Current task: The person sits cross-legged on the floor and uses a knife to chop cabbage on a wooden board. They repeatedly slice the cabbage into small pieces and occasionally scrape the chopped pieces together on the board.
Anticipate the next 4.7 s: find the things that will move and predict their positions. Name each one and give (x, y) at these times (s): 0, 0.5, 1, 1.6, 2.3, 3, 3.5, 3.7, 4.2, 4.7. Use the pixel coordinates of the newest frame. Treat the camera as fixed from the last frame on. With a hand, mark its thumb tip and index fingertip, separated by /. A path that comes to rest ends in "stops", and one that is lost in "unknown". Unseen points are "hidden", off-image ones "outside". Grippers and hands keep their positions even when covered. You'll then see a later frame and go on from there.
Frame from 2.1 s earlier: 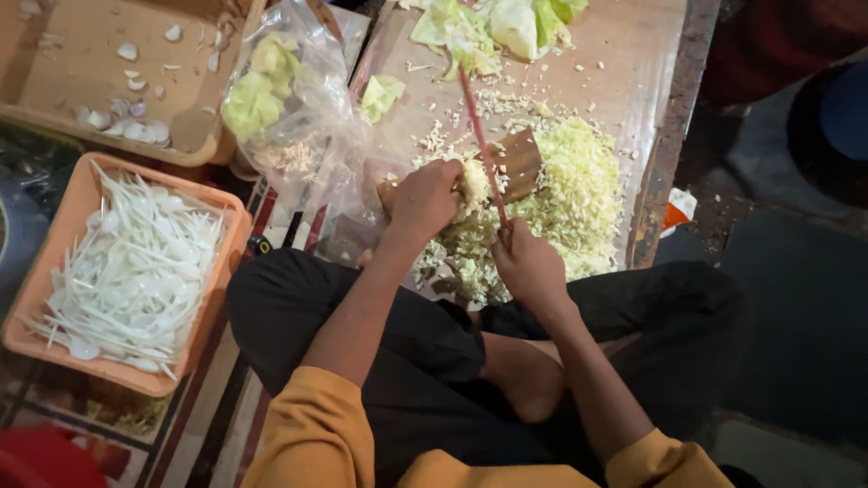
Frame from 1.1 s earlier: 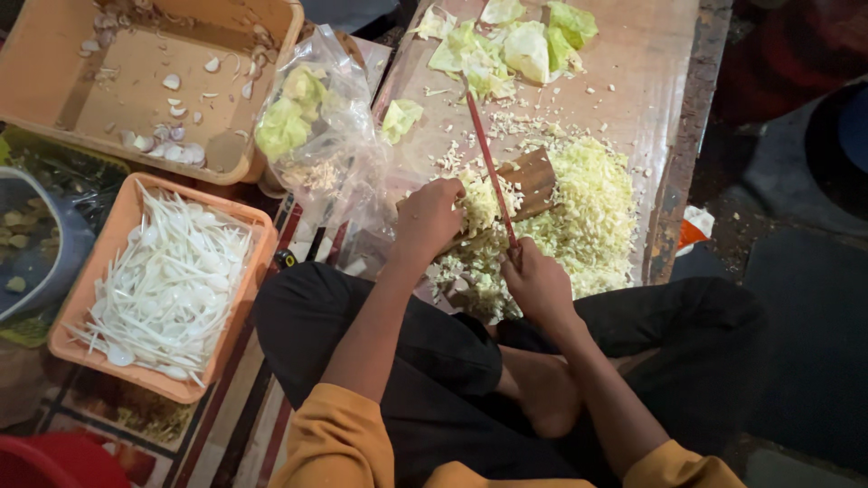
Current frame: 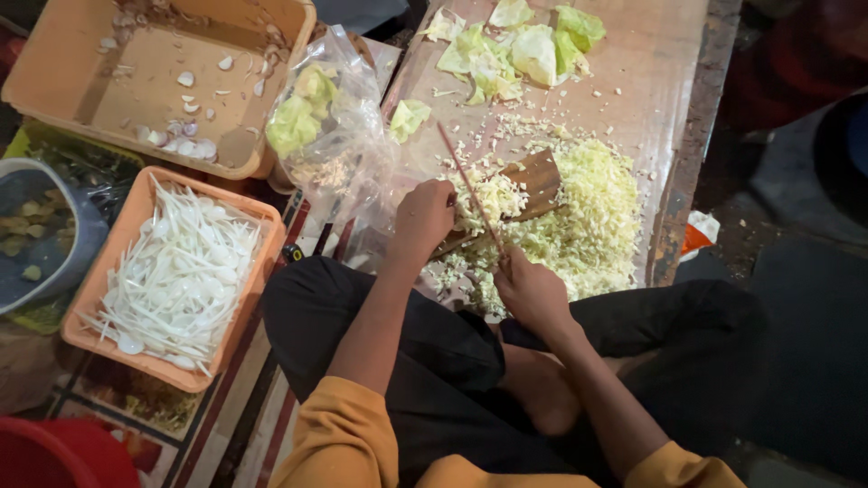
long red-bladed knife: (473, 195) (466, 201) (461, 201) (463, 197) (456, 192) (456, 199) (451, 207) (451, 205) (457, 203) (466, 202)
right hand: (496, 272)/(510, 264) (487, 271)/(505, 268) (482, 271)/(501, 269) (486, 277)/(503, 271) (477, 271)/(495, 267) (476, 270)/(496, 268) (470, 275)/(487, 277) (470, 273)/(489, 278) (477, 267)/(486, 269) (482, 260)/(485, 267)

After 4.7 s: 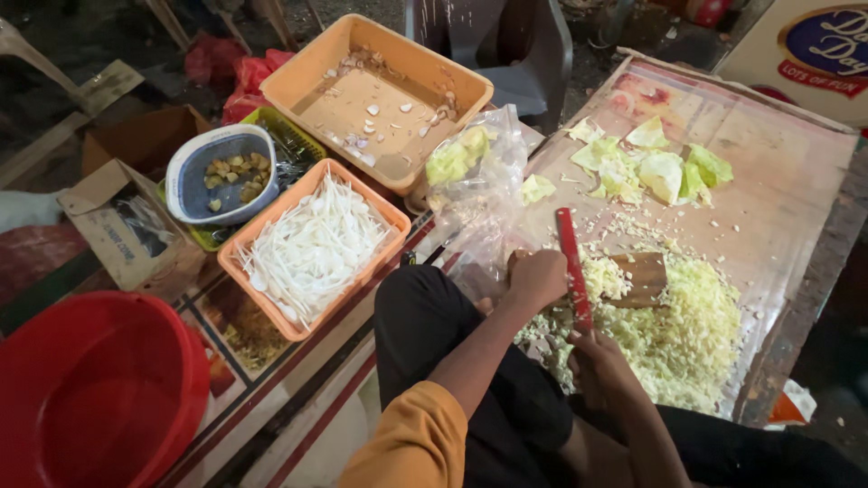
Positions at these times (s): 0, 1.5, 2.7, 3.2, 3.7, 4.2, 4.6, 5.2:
long red-bladed knife: (576, 281) (657, 287) (635, 294) (611, 277) (612, 266) (588, 266) (606, 261) (600, 260)
bunch of shredded cabbage: (598, 278) (611, 354) (610, 287) (603, 275) (592, 279) (594, 277) (597, 282) (590, 277)
left hand: (561, 277)/(557, 276) (623, 382)/(621, 332) (586, 304)/(609, 284) (583, 289)/(597, 259) (576, 298)/(587, 247) (571, 292)/(572, 270) (565, 279)/(571, 265) (556, 288)/(556, 271)
right hand: (577, 337)/(577, 346) (630, 351)/(629, 364) (616, 358)/(619, 376) (603, 345)/(608, 356) (606, 341)/(614, 344) (587, 334)/(602, 334) (602, 342)/(615, 339) (598, 331)/(614, 333)

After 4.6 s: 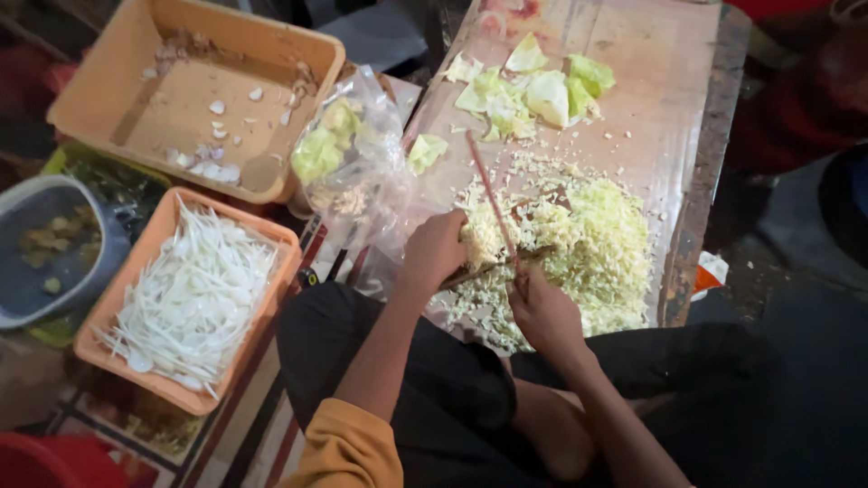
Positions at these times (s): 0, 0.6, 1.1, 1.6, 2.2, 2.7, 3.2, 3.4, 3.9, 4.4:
long red-bladed knife: (495, 207) (490, 208) (502, 216) (502, 219) (437, 258) (500, 206) (466, 227) (462, 227) (461, 221) (456, 229)
bunch of shredded cabbage: (488, 236) (482, 230) (486, 229) (489, 230) (472, 227) (479, 234) stops
left hand: (461, 240)/(462, 222) (456, 249)/(452, 232) (469, 243)/(462, 235) (477, 238)/(468, 235) (425, 204)/(421, 199) (460, 237)/(458, 231) (457, 246)/(455, 243) (451, 248)/(456, 245) stops
right hand: (511, 291)/(523, 282) (506, 281)/(521, 276) (513, 289)/(531, 293) (511, 288)/(529, 294) (457, 311)/(469, 315) (508, 288)/(517, 293) (488, 294)/(506, 294) (485, 293)/(501, 292) (485, 297)/(501, 294) (480, 298)/(498, 298)

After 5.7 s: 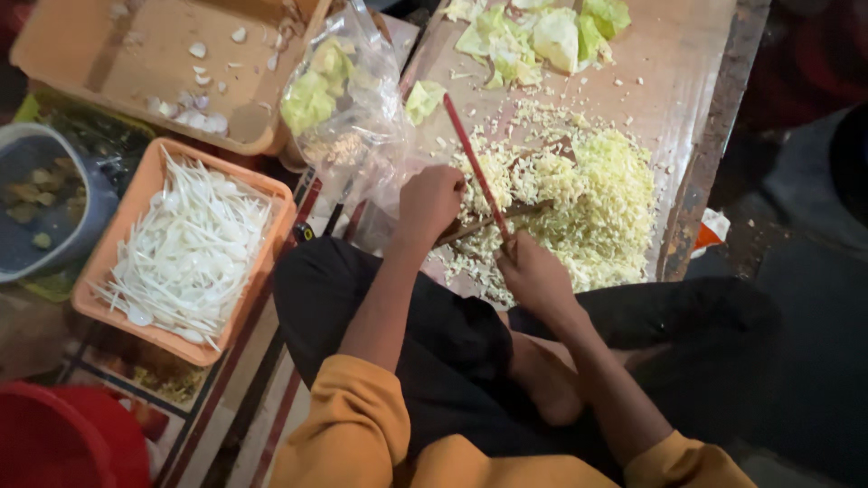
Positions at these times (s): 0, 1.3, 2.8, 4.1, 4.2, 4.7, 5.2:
long red-bladed knife: (479, 172) (534, 134) (544, 138) (667, 164) (669, 173) (763, 180) (844, 193)
bunch of shredded cabbage: (486, 182) (501, 172) (509, 172) (551, 171) (557, 171) (612, 198) (628, 232)
left hand: (455, 192)/(458, 190) (471, 162)/(471, 158) (458, 142)/(466, 136) (530, 169)/(519, 137) (550, 168)/(537, 131) (593, 224)/(601, 171) (632, 263)/(654, 219)
right hand: (497, 254)/(516, 255) (537, 226)/(552, 223) (541, 229)/(554, 234) (625, 246)/(627, 256) (627, 246)/(630, 258) (681, 236)/(676, 246) (718, 242)/(718, 242)

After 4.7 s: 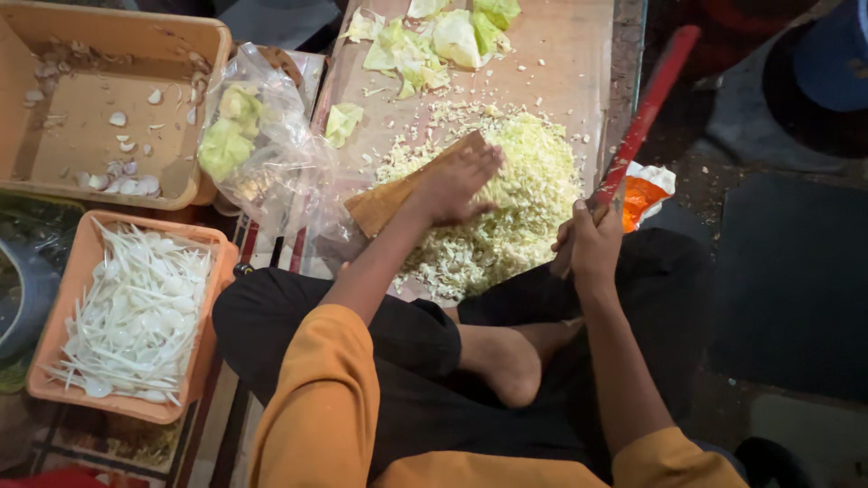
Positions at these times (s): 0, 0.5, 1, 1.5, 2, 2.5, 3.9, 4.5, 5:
long red-bladed knife: (633, 136) (701, 133) (688, 134) (587, 129) (455, 155) (392, 149) (396, 155) (363, 176) (411, 170)
bunch of shredded cabbage: (513, 179) (528, 209) (529, 199) (489, 184) (419, 180) (413, 183) (409, 184) (407, 190) (445, 189)
left hand: (500, 206)/(501, 155) (544, 236)/(553, 191) (534, 218)/(537, 201) (489, 204)/(492, 184) (399, 188)/(394, 162) (382, 205)/(384, 187) (372, 204)/(378, 199) (335, 183)/(336, 174) (313, 170)/(310, 164)
right hand: (578, 202)/(578, 212) (610, 200)/(611, 200) (605, 200)/(607, 199) (542, 205)/(546, 211) (469, 238)/(483, 243) (422, 239)/(442, 237) (421, 241)/(439, 238) (393, 263)/(407, 250) (418, 237)/(425, 244)

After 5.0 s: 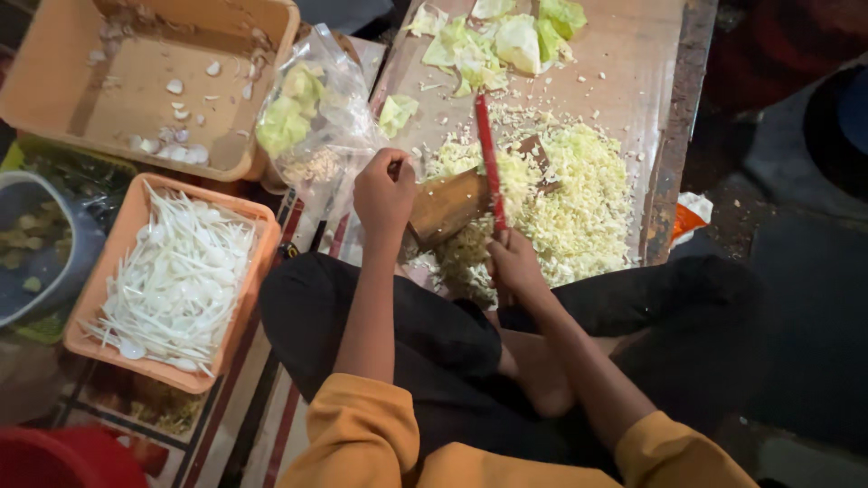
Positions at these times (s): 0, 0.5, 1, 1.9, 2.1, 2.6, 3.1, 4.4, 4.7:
long red-bladed knife: (491, 174) (574, 192) (591, 169) (597, 174) (591, 173) (565, 160) (481, 174) (470, 188) (471, 182)
bunch of shredded cabbage: (522, 197) (458, 164) (481, 165) (517, 147) (489, 168) (496, 187) (470, 185) stops
left hand: (407, 162)/(404, 156) (441, 185)/(447, 147) (490, 152)/(489, 153) (529, 135)/(533, 121) (489, 163)/(493, 159) (501, 192)/(501, 178) (472, 191)/(471, 180) (459, 188)/(462, 187) (473, 206)/(473, 200)
right hand: (488, 240)/(493, 248) (551, 249)/(550, 260) (565, 237)/(563, 242) (572, 235)/(569, 240) (565, 234)/(564, 240) (551, 238)/(553, 244) (500, 249)/(513, 245) (491, 252)/(506, 249) (489, 247)/(505, 246)

